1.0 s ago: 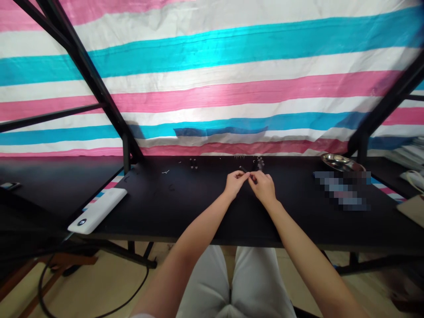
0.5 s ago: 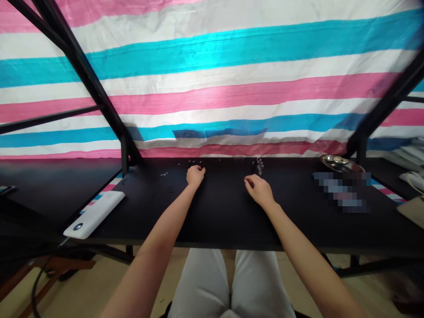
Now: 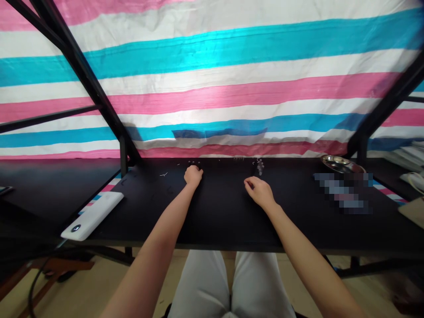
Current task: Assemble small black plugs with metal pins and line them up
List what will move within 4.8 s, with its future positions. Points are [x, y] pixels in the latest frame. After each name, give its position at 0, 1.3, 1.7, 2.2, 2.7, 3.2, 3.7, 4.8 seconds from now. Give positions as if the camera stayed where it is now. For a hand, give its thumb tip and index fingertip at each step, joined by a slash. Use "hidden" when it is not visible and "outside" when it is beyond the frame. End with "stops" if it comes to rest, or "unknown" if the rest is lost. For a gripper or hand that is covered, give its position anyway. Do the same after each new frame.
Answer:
small plug with shiny ends: hidden hidden [261, 176] [262, 172] [262, 173] [262, 173] [259, 175] [239, 181]
thin metal pin: hidden hidden hidden hidden [253, 164] [239, 178] [228, 178] [231, 179]
left hand: [202, 171]/[200, 172] [201, 171]/[198, 171] [215, 176]/[211, 179] [247, 179]/[250, 168] [253, 173]/[252, 167] [239, 180]/[238, 178] [227, 179]/[224, 178] [229, 181]/[227, 179]
right hand: [247, 183]/[245, 184] [255, 182]/[254, 184] [261, 180]/[263, 178] [259, 174]/[261, 174] [260, 174]/[261, 174] [259, 174]/[261, 174] [257, 178]/[258, 179] [243, 183]/[243, 184]

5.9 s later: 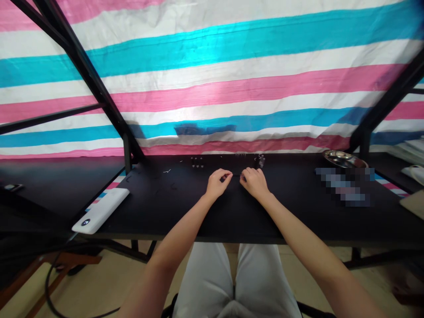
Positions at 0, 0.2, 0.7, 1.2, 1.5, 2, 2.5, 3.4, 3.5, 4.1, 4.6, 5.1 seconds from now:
small plug with shiny ends: [240, 176] [239, 175] [238, 175] [235, 174] [232, 174] [229, 169] [207, 165] stops
left hand: [232, 175]/[233, 176] [232, 176]/[232, 174] [231, 176]/[231, 174] [233, 176]/[230, 170] [236, 179]/[232, 179] [230, 174]/[227, 173] [208, 169]/[207, 169] [208, 167]/[206, 167] [208, 167]/[206, 167] [215, 171]/[213, 173] [248, 172]/[251, 163] [253, 166]/[255, 161]
right hand: [243, 176]/[244, 178] [243, 175]/[243, 177] [242, 175]/[242, 177] [239, 176]/[240, 177] [237, 178]/[238, 179] [234, 182]/[230, 174] [236, 181]/[231, 175] [241, 177]/[238, 173] [245, 174]/[244, 171] [263, 172]/[265, 171] [259, 166]/[263, 167] [259, 166]/[262, 166]

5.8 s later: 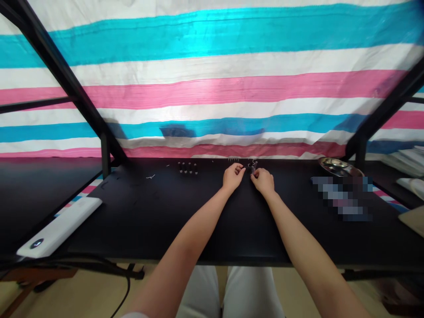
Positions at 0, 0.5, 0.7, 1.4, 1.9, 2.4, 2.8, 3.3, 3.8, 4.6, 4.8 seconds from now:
small plug with shiny ends: [254, 172] [253, 173] [251, 174] [246, 171] [231, 170] [204, 169] stops
left hand: [244, 169]/[243, 168] [243, 168]/[243, 166] [244, 170]/[245, 170] [247, 170]/[243, 175] [235, 174]/[232, 176] [206, 172]/[204, 174] [204, 173]/[202, 175] [204, 174]/[202, 175] [220, 178]/[218, 179] [248, 177]/[249, 161] [248, 175]/[251, 162]
right hand: [253, 175]/[254, 176] [253, 176]/[254, 176] [251, 176]/[252, 176] [246, 173]/[248, 176] [241, 179]/[240, 177] [241, 181]/[239, 178] [241, 181]/[239, 178] [255, 174]/[255, 176] [254, 175]/[256, 174] [251, 171]/[255, 170] [251, 171]/[254, 170]

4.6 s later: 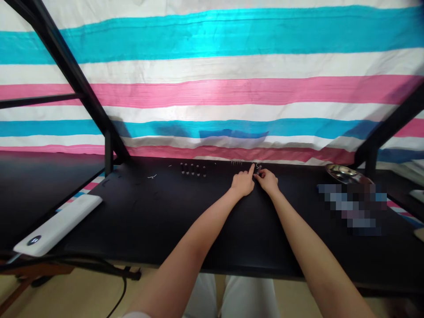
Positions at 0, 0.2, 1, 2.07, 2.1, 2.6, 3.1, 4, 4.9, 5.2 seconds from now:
small plug with shiny ends: [258, 173] [258, 173] [256, 171] [249, 173] [248, 173] [213, 172] stops
left hand: [252, 181]/[253, 165] [252, 179]/[255, 166] [247, 169]/[247, 167] [249, 172]/[247, 169] [248, 172]/[246, 169] [206, 177]/[206, 183] [193, 175]/[194, 178] [226, 198]/[227, 188] unknown
right hand: [255, 175]/[258, 174] [254, 174]/[258, 174] [256, 175]/[257, 176] [246, 178]/[244, 179] [244, 179]/[243, 180] [213, 178]/[215, 178] [209, 177]/[212, 176] [235, 184]/[232, 181] [231, 186]/[228, 183] [231, 186]/[229, 183]

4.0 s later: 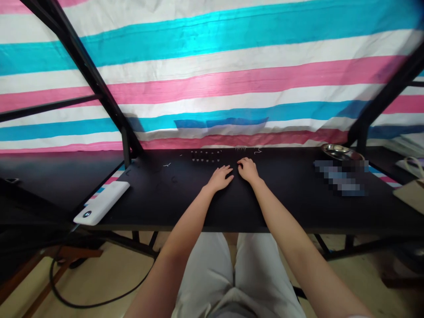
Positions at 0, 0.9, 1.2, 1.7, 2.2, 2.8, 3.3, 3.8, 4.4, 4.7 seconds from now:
small plug with shiny ends: [219, 157] [219, 157] [219, 157] [219, 157] [219, 157] [219, 157] [217, 157] [226, 163] [232, 157] [231, 161]
right hand: [240, 166]/[237, 164] [237, 168]/[234, 165] [237, 168]/[234, 165] [237, 168]/[234, 165] [237, 168]/[234, 165] [221, 166]/[222, 162] [217, 163]/[219, 162] [230, 167]/[229, 166] [238, 156]/[238, 157] [234, 160]/[234, 161]

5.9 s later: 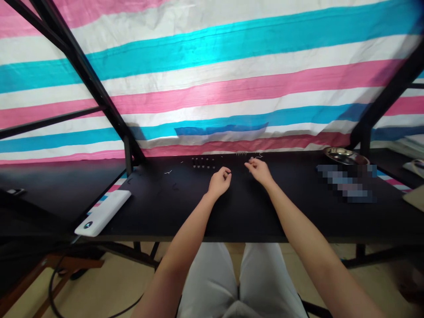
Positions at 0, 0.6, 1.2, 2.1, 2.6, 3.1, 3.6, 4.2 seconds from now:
small plug with shiny ends: [213, 163] [213, 163] [213, 163] [214, 160] [233, 173] [240, 169] [234, 174] [238, 178]
small plug with shiny ends: [251, 161] [259, 156] stops
left hand: [231, 175]/[231, 173] [234, 180]/[238, 180] [233, 181]/[237, 180] [216, 168]/[214, 157] [230, 172]/[229, 171] [226, 169]/[225, 170] [236, 176]/[233, 177] [239, 178]/[236, 178]
right hand: [245, 164]/[248, 167] [256, 159]/[259, 162] [260, 161]/[259, 161] [248, 170]/[248, 171] [238, 172]/[237, 173] [246, 168]/[247, 169] [235, 180]/[238, 181] [233, 183]/[235, 185]

